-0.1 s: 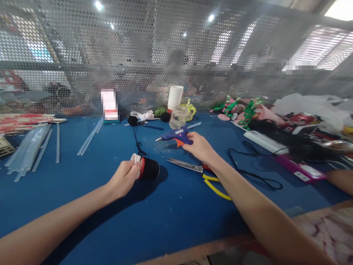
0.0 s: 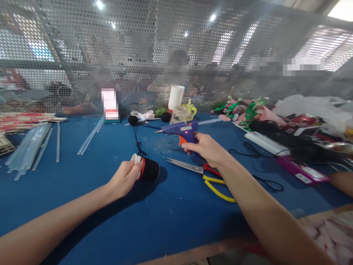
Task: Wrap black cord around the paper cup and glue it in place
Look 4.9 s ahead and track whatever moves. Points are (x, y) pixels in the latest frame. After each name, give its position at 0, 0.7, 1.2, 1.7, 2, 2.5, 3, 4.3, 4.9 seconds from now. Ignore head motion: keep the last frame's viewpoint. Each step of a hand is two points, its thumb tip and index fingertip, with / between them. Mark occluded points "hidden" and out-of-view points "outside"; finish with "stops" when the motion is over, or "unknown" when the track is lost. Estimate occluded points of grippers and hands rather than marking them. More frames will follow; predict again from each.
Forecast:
blue hot glue gun: (182, 130) (173, 161) (172, 165) (172, 169) (171, 168) (172, 169) (172, 171) (170, 179) (170, 179)
left hand: (142, 162)/(135, 175) (141, 160)/(137, 174) (141, 160)/(141, 173) (142, 159)/(140, 172) (142, 159)/(140, 172) (142, 159)/(139, 172) (142, 159)/(140, 172) stops
right hand: (182, 145)/(182, 142) (171, 171)/(182, 182) (170, 174)/(178, 185) (171, 176)/(180, 184) (172, 175)/(180, 184) (171, 175)/(175, 180) (171, 177)/(173, 182) (173, 182)/(177, 189) (176, 184)/(173, 187)

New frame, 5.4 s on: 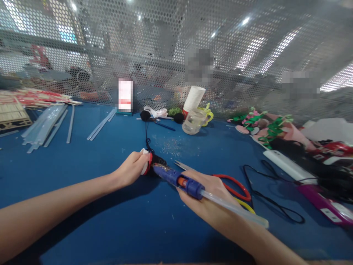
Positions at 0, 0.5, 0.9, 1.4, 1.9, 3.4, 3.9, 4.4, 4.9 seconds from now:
blue hot glue gun: (180, 180) (179, 184) (179, 183) (181, 178) (184, 175) (186, 168) (187, 168) (189, 171) (185, 176)
left hand: (150, 154)/(150, 168) (149, 154)/(148, 166) (150, 154)/(148, 167) (150, 155)/(148, 168) (150, 156)/(146, 170) (150, 163)/(143, 175) (151, 163)/(144, 176) (151, 161)/(143, 174) (150, 157)/(144, 170)
right hand: (183, 187)/(180, 188) (182, 189)/(179, 190) (183, 189)/(181, 191) (182, 183)/(181, 189) (183, 181)/(185, 187) (186, 173)/(185, 181) (185, 174)/(190, 185) (185, 176)/(190, 186) (184, 182)/(187, 188)

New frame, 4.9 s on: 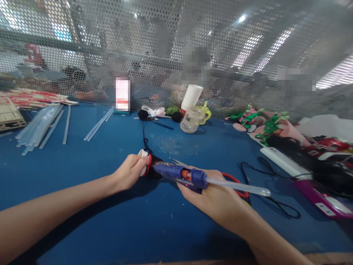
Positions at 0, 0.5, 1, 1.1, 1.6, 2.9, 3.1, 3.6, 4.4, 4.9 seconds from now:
paper cup wrapped in black and red cord: (151, 164) (151, 164) (152, 166) (152, 167) (156, 173) (162, 184) (163, 184) stops
blue hot glue gun: (183, 175) (183, 172) (192, 139) (187, 143) (196, 148) stops
black cord: (145, 141) (145, 141) (145, 141) (145, 141) (145, 141) (167, 139) (165, 141) (162, 146) (156, 149) (156, 149)
left hand: (148, 157)/(142, 171) (148, 156)/(143, 168) (148, 158)/(140, 171) (149, 161)/(140, 173) (154, 174)/(145, 187) (159, 169)/(148, 184) (158, 170)/(147, 186) (156, 175)/(141, 191) stops
right hand: (182, 181)/(185, 187) (180, 181)/(184, 186) (189, 144)/(191, 152) (185, 145)/(189, 153) (158, 152)/(159, 165) (170, 142)/(172, 150) (168, 144)/(170, 153) (162, 151)/(165, 158) (156, 160)/(159, 166) (154, 162)/(159, 168)

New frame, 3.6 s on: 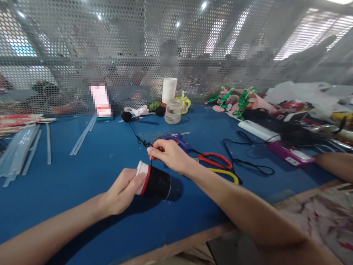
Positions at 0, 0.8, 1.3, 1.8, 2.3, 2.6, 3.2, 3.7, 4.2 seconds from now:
paper cup wrapped in black and red cord: (154, 182) (154, 181) (154, 181) (144, 166) (146, 168) (147, 167) (151, 170) (152, 173) (156, 179)
black cord: (146, 144) (141, 148) (141, 148) (134, 144) (134, 144) (134, 144) (134, 144) (134, 144) (137, 145)
left hand: (145, 173)/(134, 191) (143, 175)/(132, 192) (144, 172)/(132, 190) (136, 155)/(137, 170) (140, 155)/(143, 164) (148, 169)/(146, 172) (151, 178)/(145, 184) (151, 180)/(149, 186) (153, 190)/(145, 195)
right hand: (148, 149)/(152, 155) (144, 159)/(148, 164) (143, 161)/(150, 166) (148, 158)/(146, 164) (151, 182)/(146, 155) (149, 186)/(145, 160) (147, 187)/(139, 159) (176, 142)/(176, 144) (129, 139)/(129, 140)

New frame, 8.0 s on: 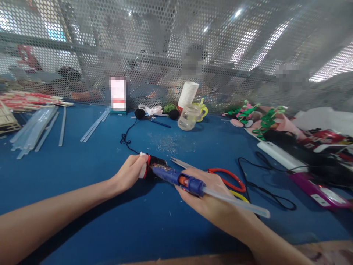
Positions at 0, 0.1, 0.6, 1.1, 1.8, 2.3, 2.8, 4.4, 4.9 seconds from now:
blue hot glue gun: (181, 180) (181, 182) (180, 186) (181, 185) (185, 177) (188, 178) (189, 175) (190, 178) (189, 166)
left hand: (150, 155)/(146, 170) (150, 155)/(147, 169) (149, 155)/(147, 170) (149, 156)/(147, 171) (151, 158)/(143, 173) (152, 159)/(144, 176) (151, 161)/(143, 177) (151, 162)/(144, 178) (151, 165)/(145, 180)
right hand: (182, 186)/(181, 188) (181, 187)/(179, 188) (183, 190)/(178, 191) (183, 189)/(180, 191) (185, 182)/(187, 188) (184, 184)/(188, 187) (185, 181)/(190, 186) (190, 183)/(190, 190) (187, 174)/(193, 184)

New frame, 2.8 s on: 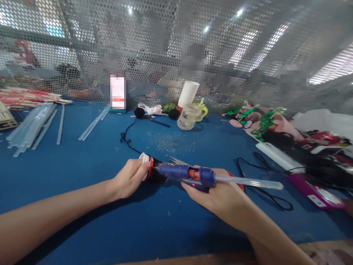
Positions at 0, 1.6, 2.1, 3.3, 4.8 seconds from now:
blue hot glue gun: (189, 174) (189, 178) (188, 165) (183, 187) (186, 147)
right hand: (184, 181)/(188, 186) (189, 182)/(189, 190) (186, 174)/(192, 184) (186, 189)/(182, 193) (182, 159)/(185, 157)

